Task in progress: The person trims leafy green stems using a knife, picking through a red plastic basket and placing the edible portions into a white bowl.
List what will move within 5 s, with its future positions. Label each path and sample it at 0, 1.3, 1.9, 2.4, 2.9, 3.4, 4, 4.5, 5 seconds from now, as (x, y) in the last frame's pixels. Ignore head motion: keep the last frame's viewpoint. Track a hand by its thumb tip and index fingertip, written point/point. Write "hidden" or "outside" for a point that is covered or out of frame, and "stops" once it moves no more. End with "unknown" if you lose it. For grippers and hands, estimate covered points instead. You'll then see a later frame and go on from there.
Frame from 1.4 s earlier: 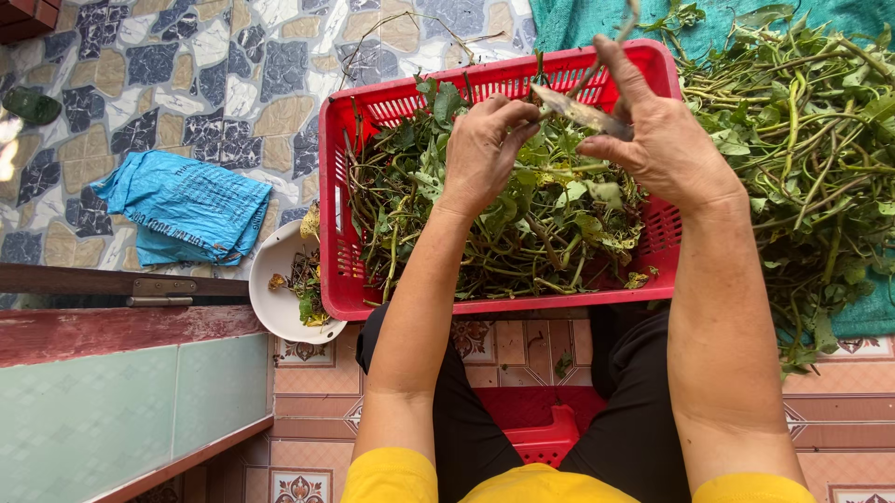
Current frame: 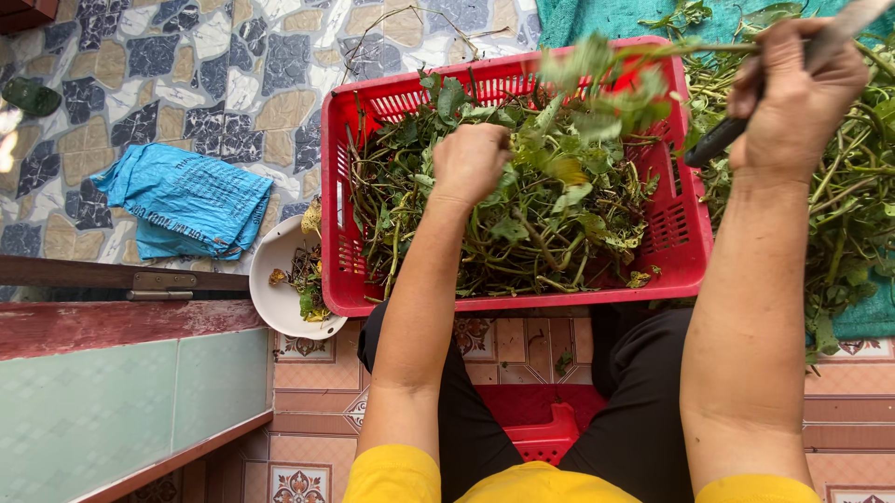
black-handled knife: (790, 73) (775, 68) (778, 66) (778, 65) (776, 65) (778, 70) (773, 114) (721, 151) (577, 93)
leafy green vine stem: (643, 59) (623, 69) (625, 69) (625, 66) (620, 69) (624, 71) hidden hidden hidden
left hand: (507, 153)/(506, 150) (515, 100)/(522, 89) (521, 101)/(517, 86) (481, 73)/(460, 55) (534, 110)/(527, 76) (527, 110)/(520, 101) (496, 147)/(488, 107) (460, 170)/(443, 161) (479, 91)/(489, 97)
right hand: (778, 24)/(758, 57) (748, 42)/(740, 61) (744, 44)/(737, 66) (748, 45)/(741, 64) (739, 46)/(735, 63) (747, 45)/(743, 67) (801, 43)/(814, 37) (745, 40)/(716, 42) (594, 114)/(580, 76)

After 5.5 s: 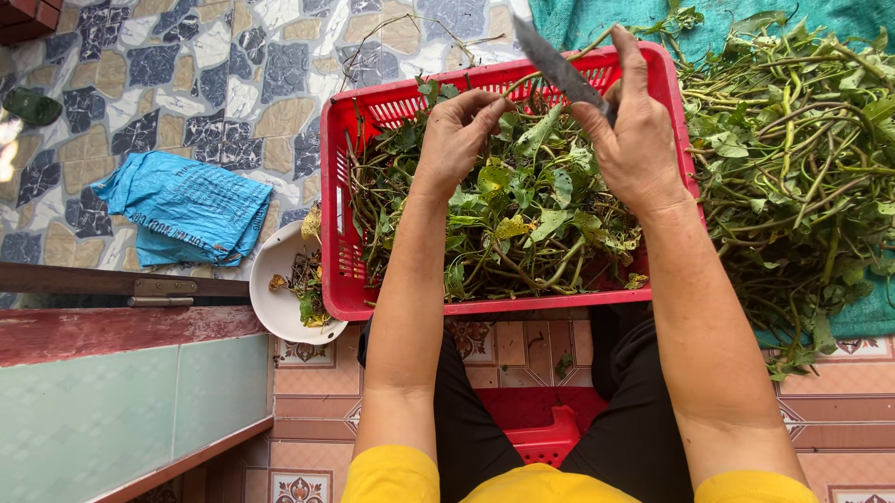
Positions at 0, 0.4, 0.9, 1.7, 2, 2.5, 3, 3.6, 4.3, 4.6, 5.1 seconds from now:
black-handled knife: (573, 81) (562, 79) (621, 65) (626, 54) (635, 48) (629, 84) (650, 79) (528, 122) (606, 89) (770, 151) (738, 124)
thin green vine stem: (538, 75) (546, 100) (520, 64) (584, 87) (590, 90) (590, 84) (586, 93) (553, 116) (598, 101) hidden hidden
long thick green vine: hidden hidden hidden hidden hidden hidden hidden hidden hidden (540, 235) (521, 167)
left hand: (502, 106)/(510, 105) (510, 122)/(515, 109) (493, 117)/(491, 113) (536, 145)/(530, 141) (531, 144)/(527, 139) (539, 144)/(530, 141) (531, 138)/(526, 139) (523, 131)/(533, 132) (543, 114)/(543, 100) (560, 265)/(561, 262) (502, 150)/(502, 158)
right hand: (568, 105)/(628, 31) (578, 107)/(579, 76) (638, 76)/(647, 73) (620, 77)/(646, 23) (640, 62)/(653, 25) (637, 66)/(631, 25) (668, 45)/(639, 87) (549, 137)/(550, 107) (595, 117)/(592, 111) (791, 69)/(807, 75) (713, 62)/(729, 65)

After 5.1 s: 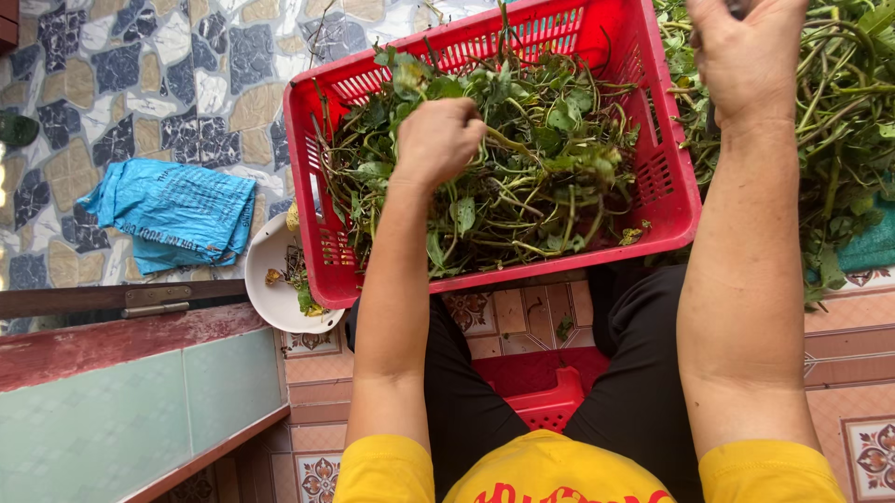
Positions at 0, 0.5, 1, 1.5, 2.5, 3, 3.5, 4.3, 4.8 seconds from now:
black-handled knife: (724, 63) (555, 73) (562, 78) (520, 88) (701, 43) (591, 77) (569, 79) (537, 67) (524, 68)
long thick green vine: (496, 137) (396, 67) (400, 35) outside outside outside (413, 109) (412, 179) (414, 185)
left hand: (473, 122)/(476, 129) (304, 67)/(314, 56) (289, 72)/(298, 52) (328, 66)/(341, 46) (329, 68)/(338, 50) (300, 81)/(304, 58) (540, 111)/(535, 74) (460, 61)/(478, 83) (463, 63)/(480, 86)
right hand: outside (569, 126)/(564, 66) (538, 96)/(552, 68) (499, 117)/(506, 100) (656, 53)/(667, 35) (560, 101)/(571, 99) (554, 127)/(549, 118) (526, 88)/outside (537, 96)/(524, 47)

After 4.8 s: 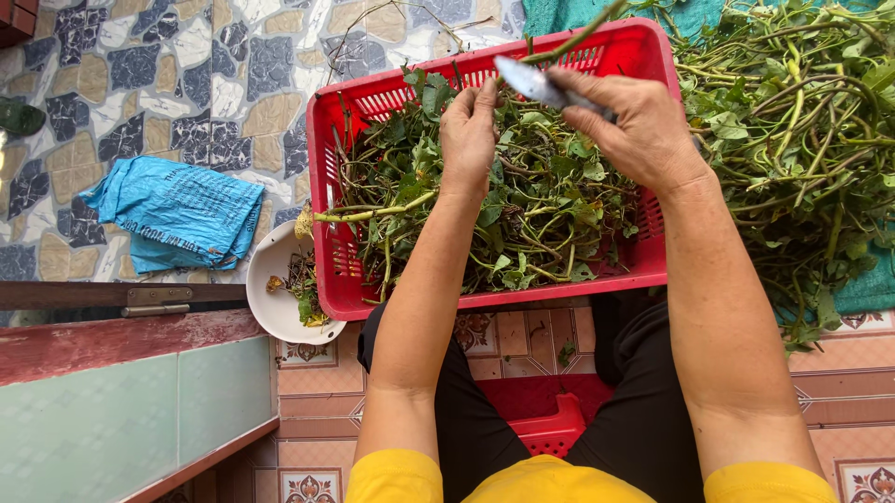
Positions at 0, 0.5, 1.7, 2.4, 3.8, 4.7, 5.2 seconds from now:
black-handled knife: (552, 92) (628, 80) (551, 76) (554, 73) (532, 87) (520, 87) (540, 96)
long thick green vine: (431, 196) (490, 113) (481, 124) (522, 103) (489, 97) (516, 101) (452, 57)
left hand: (488, 83)/(501, 106) (483, 84)/(497, 105) (521, 89)/(514, 92) (545, 104)/(540, 97) (502, 98)/(489, 98) (519, 102)/(517, 89) (454, 70)/(452, 64)
right hand: (562, 118)/(554, 72) (631, 68)/(623, 53) (565, 97)/(567, 43) (580, 83)/(590, 38) (538, 112)/(541, 56) (540, 105)/(526, 72) (567, 114)/(575, 80)

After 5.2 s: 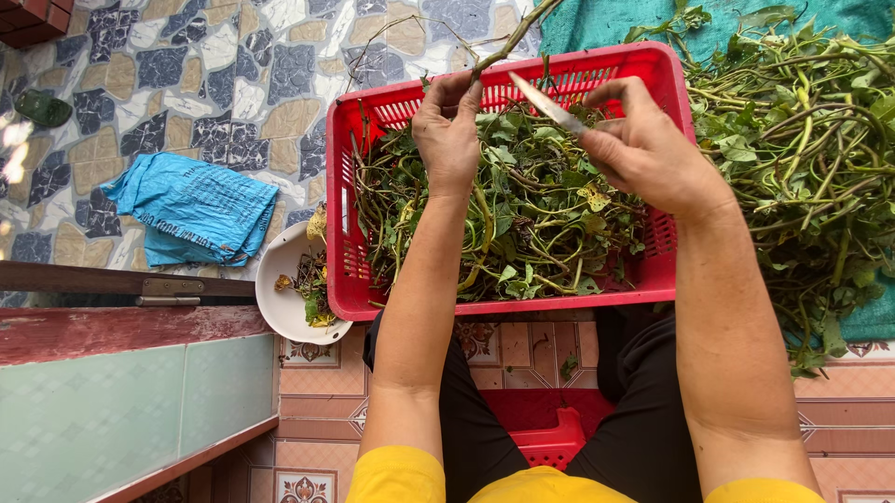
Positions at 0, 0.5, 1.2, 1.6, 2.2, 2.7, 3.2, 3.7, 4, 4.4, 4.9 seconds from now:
black-handled knife: (559, 113) (578, 103) (546, 122) (640, 38) (746, 126) (567, 110) (596, 95) (574, 108) (572, 101) (622, 62) (651, 59)
long thick green vine: (475, 73) (525, 92) (543, 98) (541, 98) (574, 171) (559, 120) (575, 143) (544, 121) (546, 122) (550, 112) (582, 137)
left hand: (477, 86)/(476, 79) (513, 108)/(519, 99) (517, 125)/(518, 129) (525, 131)/(530, 132) (574, 183)/(564, 181) (555, 135)/(538, 132) (545, 168)/(550, 153) (524, 132)/(537, 127) (525, 129)/(540, 127) (526, 136)/(532, 130) (547, 162)/(558, 151)
right hand: (585, 131)/(593, 99) (565, 128)/(592, 40) (551, 141)/(579, 56) (647, 62)/(666, 66) (795, 34)/(816, 31) (582, 137)/(583, 70) (603, 114)/(623, 84) (585, 134)/(595, 54) (582, 127)/(579, 75) (634, 82)/(648, 68) (639, 78)/(661, 30)

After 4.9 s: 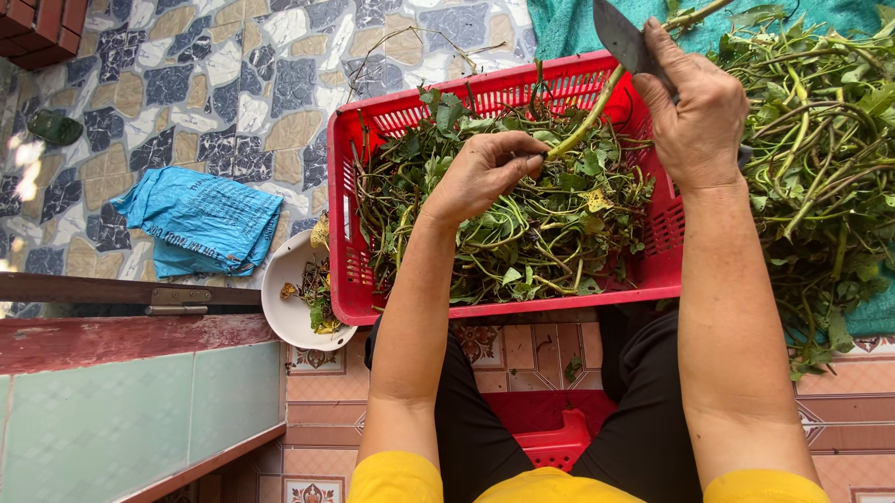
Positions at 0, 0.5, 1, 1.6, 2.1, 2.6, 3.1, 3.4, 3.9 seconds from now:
black-handled knife: (643, 59) (595, 73) (654, 98) (548, 114) (539, 114) (575, 62) (541, 118) (559, 103) (545, 102)
long thick green vine: (576, 137) (550, 124) (567, 129) (536, 146) (536, 101) (541, 106) (514, 115) (536, 128) (581, 110)
left hand: (542, 162)/(553, 152) (525, 141)/(524, 136) (537, 153)/(544, 136) (521, 169)/(524, 169) (525, 132)/(523, 127) (509, 131)/(518, 112) (527, 126)/(518, 121) (507, 133)/(503, 138) (513, 147)/(504, 133)
right hand: (631, 78)/(652, 30) (611, 90)/(616, 88) (664, 48)/(638, 24) (559, 131)/(571, 103) (552, 136)/(556, 72) (583, 91)/(588, 55) (563, 140)/(546, 124) (552, 118)/(579, 64) (562, 119)/(562, 118)

